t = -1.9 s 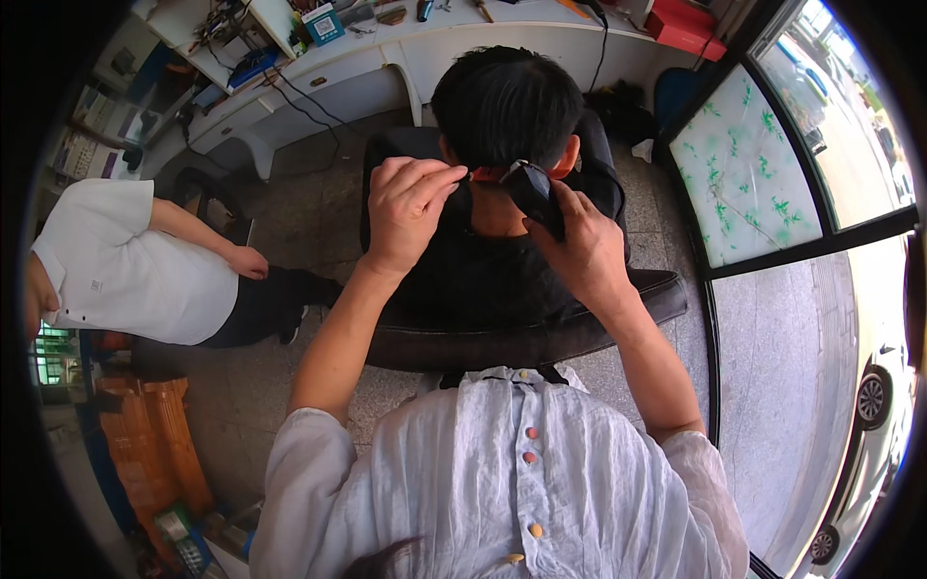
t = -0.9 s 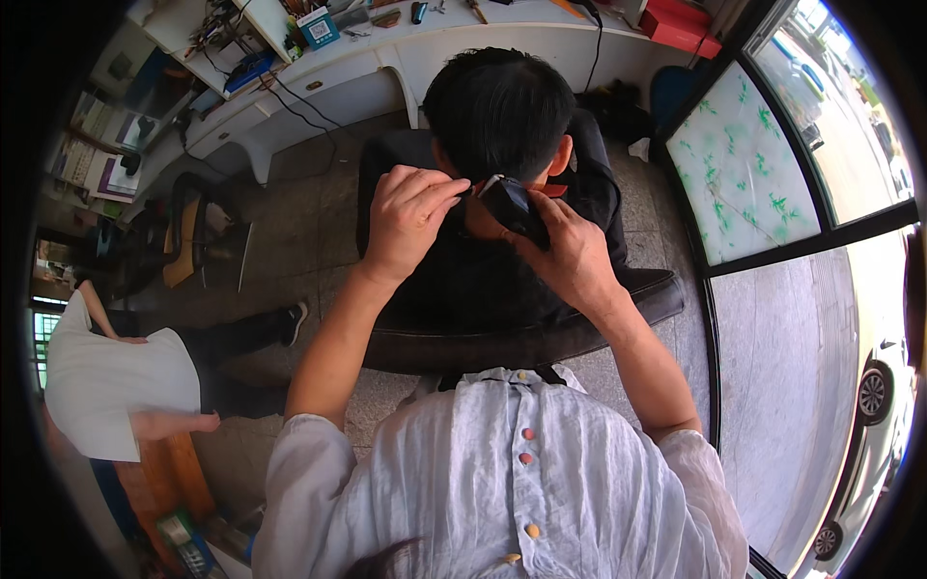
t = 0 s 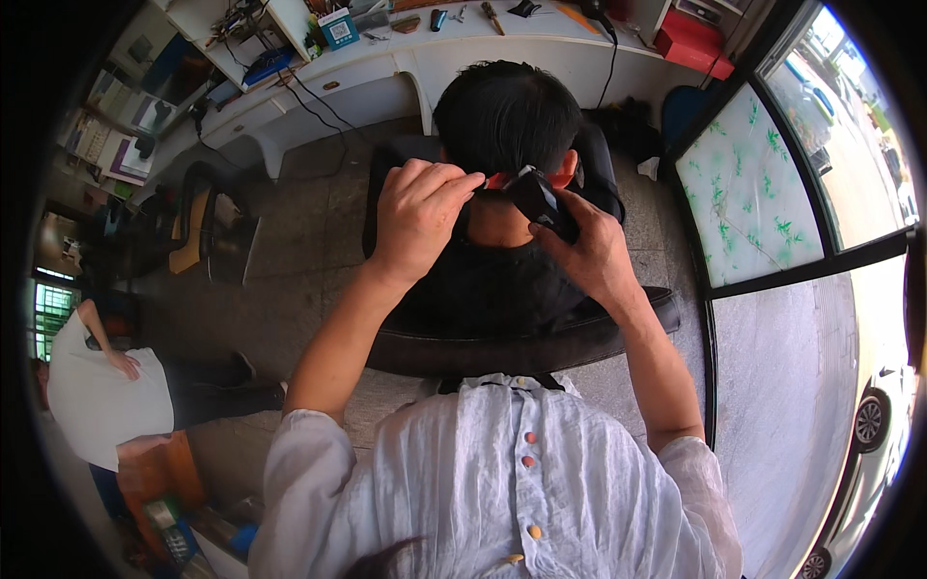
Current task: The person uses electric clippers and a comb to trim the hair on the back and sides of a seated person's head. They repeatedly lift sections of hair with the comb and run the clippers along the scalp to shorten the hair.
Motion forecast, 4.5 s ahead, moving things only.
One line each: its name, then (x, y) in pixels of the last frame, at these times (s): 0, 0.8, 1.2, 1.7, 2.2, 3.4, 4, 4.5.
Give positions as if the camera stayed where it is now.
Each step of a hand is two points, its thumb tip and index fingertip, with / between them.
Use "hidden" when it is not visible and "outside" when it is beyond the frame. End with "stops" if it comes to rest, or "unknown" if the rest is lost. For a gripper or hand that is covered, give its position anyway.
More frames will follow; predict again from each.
black electric hair clippers: (546, 208) (418, 269) (304, 292) (215, 348) (219, 324) (263, 263) (329, 337) (348, 405)
red comb with black handle: (497, 181) (304, 244) (196, 310) (136, 382) (188, 324) (232, 185) (316, 130) (567, 136)
left hand: (469, 196)/(482, 177) (304, 302)/(317, 289) (211, 356)/(223, 347) (154, 406)/(164, 398) (197, 369)/(209, 366) (224, 205)/(231, 213) (292, 153)/(306, 165) (510, 135)/(532, 125)
right hand: (542, 233)/(555, 198) (391, 242)/(395, 254) (276, 282)/(292, 284) (193, 344)/(214, 350) (204, 323)/(219, 322) (256, 247)/(268, 252) (339, 324)/(342, 322) (362, 413)/(370, 400)

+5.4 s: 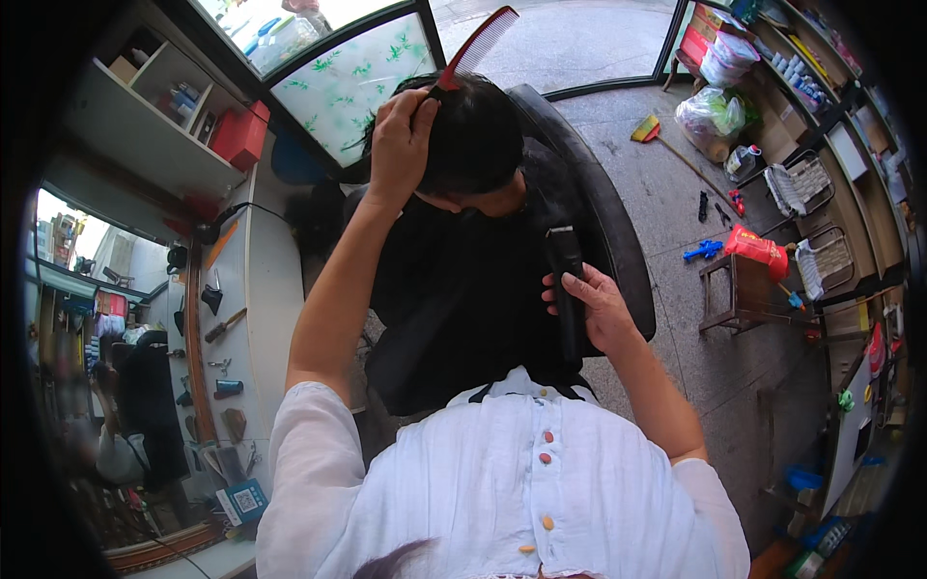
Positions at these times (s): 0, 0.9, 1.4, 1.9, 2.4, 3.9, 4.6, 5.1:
black electric hair clippers: (566, 291) (514, 142) (540, 183) (532, 219) (540, 234) (547, 244) (533, 240) (524, 239)
red comb with black handle: (453, 69) (348, 114) (339, 128) (447, 107) (443, 99) (476, 184) (465, 194) (465, 187)
left hand: (436, 100)/(430, 96) (354, 139)/(372, 141) (342, 155)/(361, 154) (424, 146)/(424, 138) (418, 122)/(417, 109) (441, 194)/(445, 186) (431, 204)/(439, 182) (434, 192)/(443, 171)
right hand: (566, 270)/(558, 268) (516, 119)/(507, 115) (549, 158)/(533, 159) (539, 195)/(529, 197) (541, 208)/(532, 212) (542, 219)/(536, 221) (520, 221)/(517, 227) (510, 217)/(505, 226)

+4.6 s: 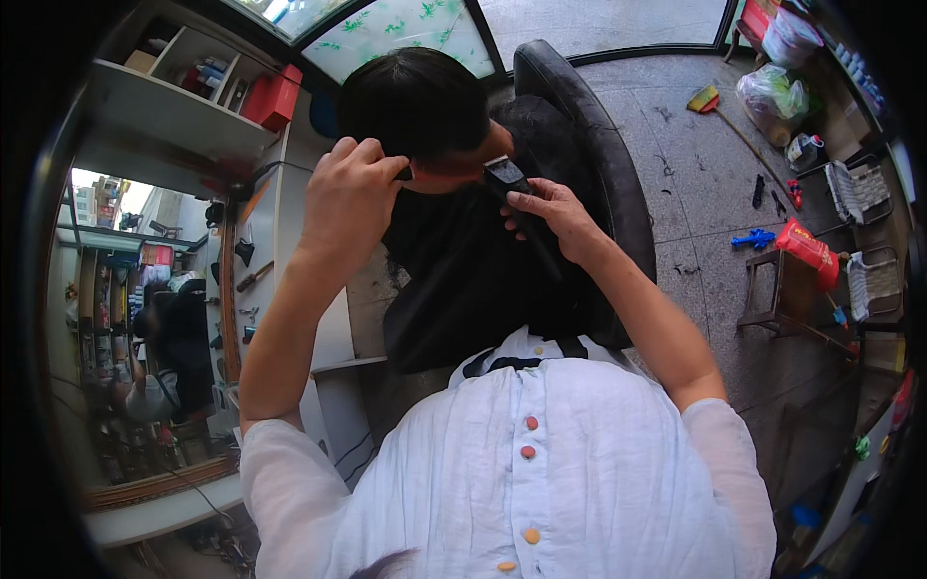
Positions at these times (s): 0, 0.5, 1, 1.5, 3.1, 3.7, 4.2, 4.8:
black electric hair clippers: (524, 216) (514, 213) (507, 207) (503, 197) (515, 201) (522, 176) (517, 192) (530, 180)
red comb with black handle: (430, 169) (433, 161) (439, 149) (453, 137) (456, 130) (472, 120) (457, 126) (453, 136)
left hand: (394, 181)/(402, 159) (397, 168)/(407, 146) (398, 153)/(417, 131) (413, 146)/(435, 121) (420, 123)/(435, 106) (433, 125)/(450, 109) (417, 121)/(434, 103) (417, 127)/(433, 109)
right hand: (509, 194)/(509, 200) (497, 190)/(495, 198) (488, 186)/(488, 192) (483, 185)/(482, 183) (497, 176)/(496, 188) (509, 150)/(501, 164) (497, 173)/(498, 183) (505, 165)/(506, 173)

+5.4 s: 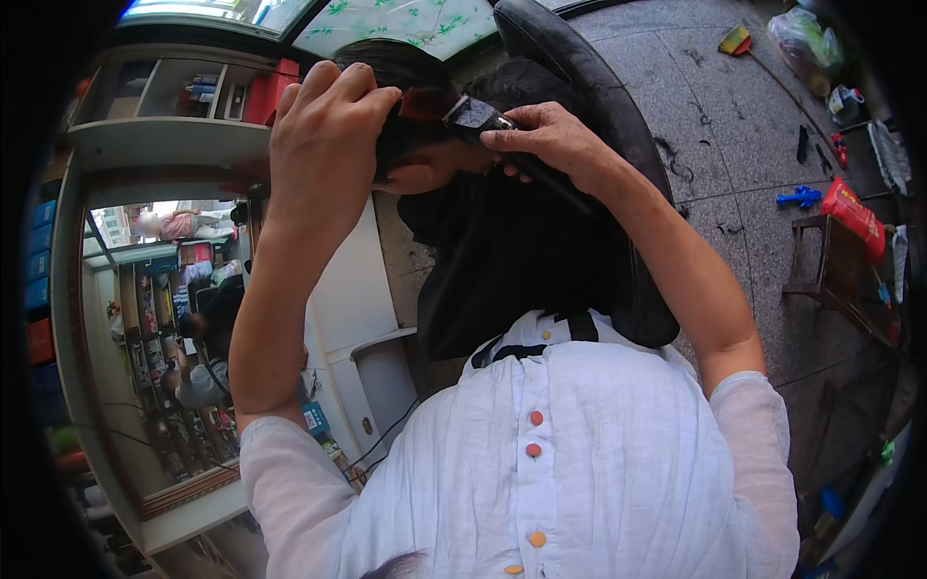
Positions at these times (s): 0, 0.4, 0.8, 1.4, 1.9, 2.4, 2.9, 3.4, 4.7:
black electric hair clippers: (517, 153) (542, 152) (527, 153) (514, 164) (503, 184) (489, 200) (529, 180) (496, 200) (491, 198)
red comb with black handle: (419, 104) (339, 24) (350, 34) (342, 42) (346, 46) (347, 47) (388, 154) (380, 165) (386, 146)
left hand: (376, 112)/(393, 87) (324, 56)/(317, 47) (330, 65)/(344, 70) (324, 71)/(340, 76) (326, 72)/(342, 74) (330, 71)/(342, 73) (334, 180)/(335, 161) (341, 176)/(348, 153) (343, 164)/(353, 137)
right hand: (479, 139)/(488, 146) (506, 137)/(515, 143) (492, 158)/(508, 150) (473, 159)/(488, 158) (461, 171)/(481, 178) (449, 176)/(465, 188) (511, 143)/(508, 158) (468, 176)/(477, 189) (464, 171)/(469, 185)

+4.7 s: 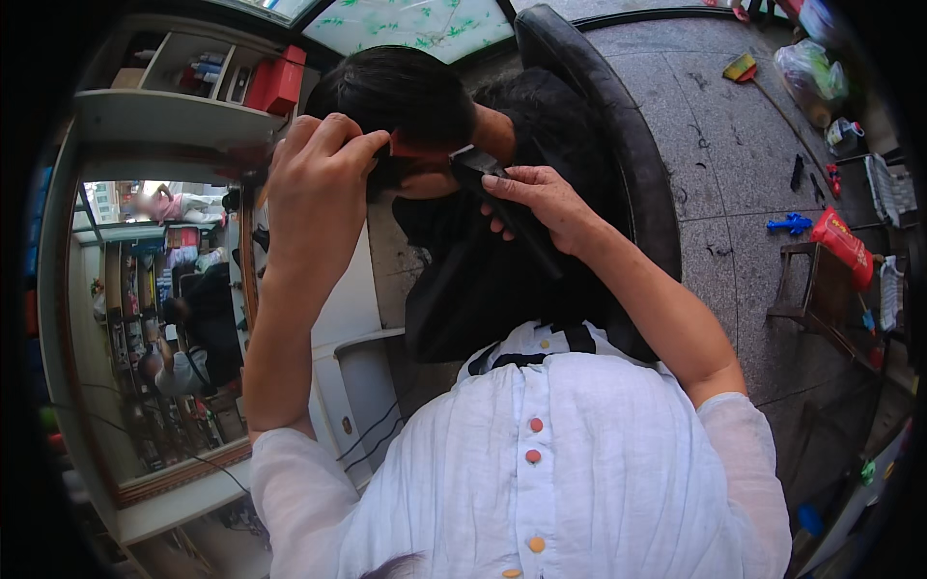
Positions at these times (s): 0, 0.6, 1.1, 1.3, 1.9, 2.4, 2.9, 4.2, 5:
black electric hair clippers: (505, 208) (504, 188) (506, 201) (507, 190) (551, 200) (598, 247) (655, 237) (628, 122) (566, 74)
red comb with black handle: (411, 146) (417, 136) (414, 140) (417, 136) (416, 136) (460, 125) (350, 42) (324, 106) (425, 150)
left hand: (364, 159)/(378, 133) (372, 160)/(385, 135) (370, 152)/(384, 125) (372, 151)/(388, 123) (385, 186)/(378, 169) (422, 187)/(414, 178) (329, 105)/(327, 100) (321, 125)/(327, 130) (442, 196)/(426, 191)
right hand: (482, 179)/(484, 194) (483, 160)/(480, 174) (482, 170)/(484, 185) (482, 158)/(483, 174) (550, 154)/(527, 172) (606, 204)/(580, 214) (654, 190)/(632, 203) (595, 85)/(589, 122) (529, 56)/(528, 93)

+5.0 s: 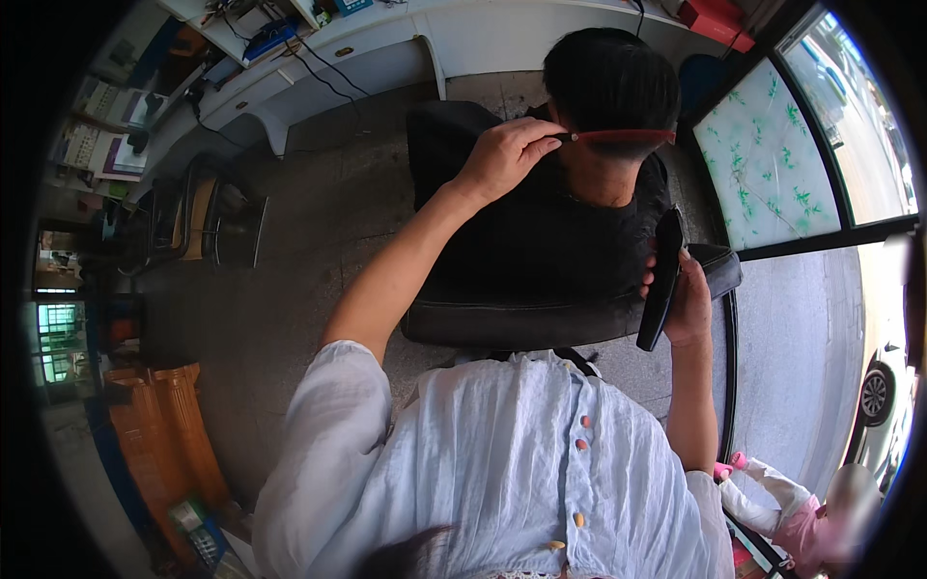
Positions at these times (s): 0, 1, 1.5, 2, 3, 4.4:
black electric hair clippers: (663, 278) (634, 238) (625, 233) (618, 222) (629, 225) (626, 203)
red comb with black handle: (601, 136) (565, 171) (564, 129) (568, 127) (582, 127) (585, 118)
left hand: (556, 146)/(561, 132) (529, 154)/(542, 138) (532, 125)/(545, 110) (533, 116)/(546, 105) (541, 110)/(558, 99) (546, 100)/(567, 90)
right hand: (684, 249)/(650, 239) (618, 223)/(634, 206) (606, 215)/(631, 203) (599, 204)/(629, 192) (613, 203)/(624, 197) (609, 191)/(628, 177)

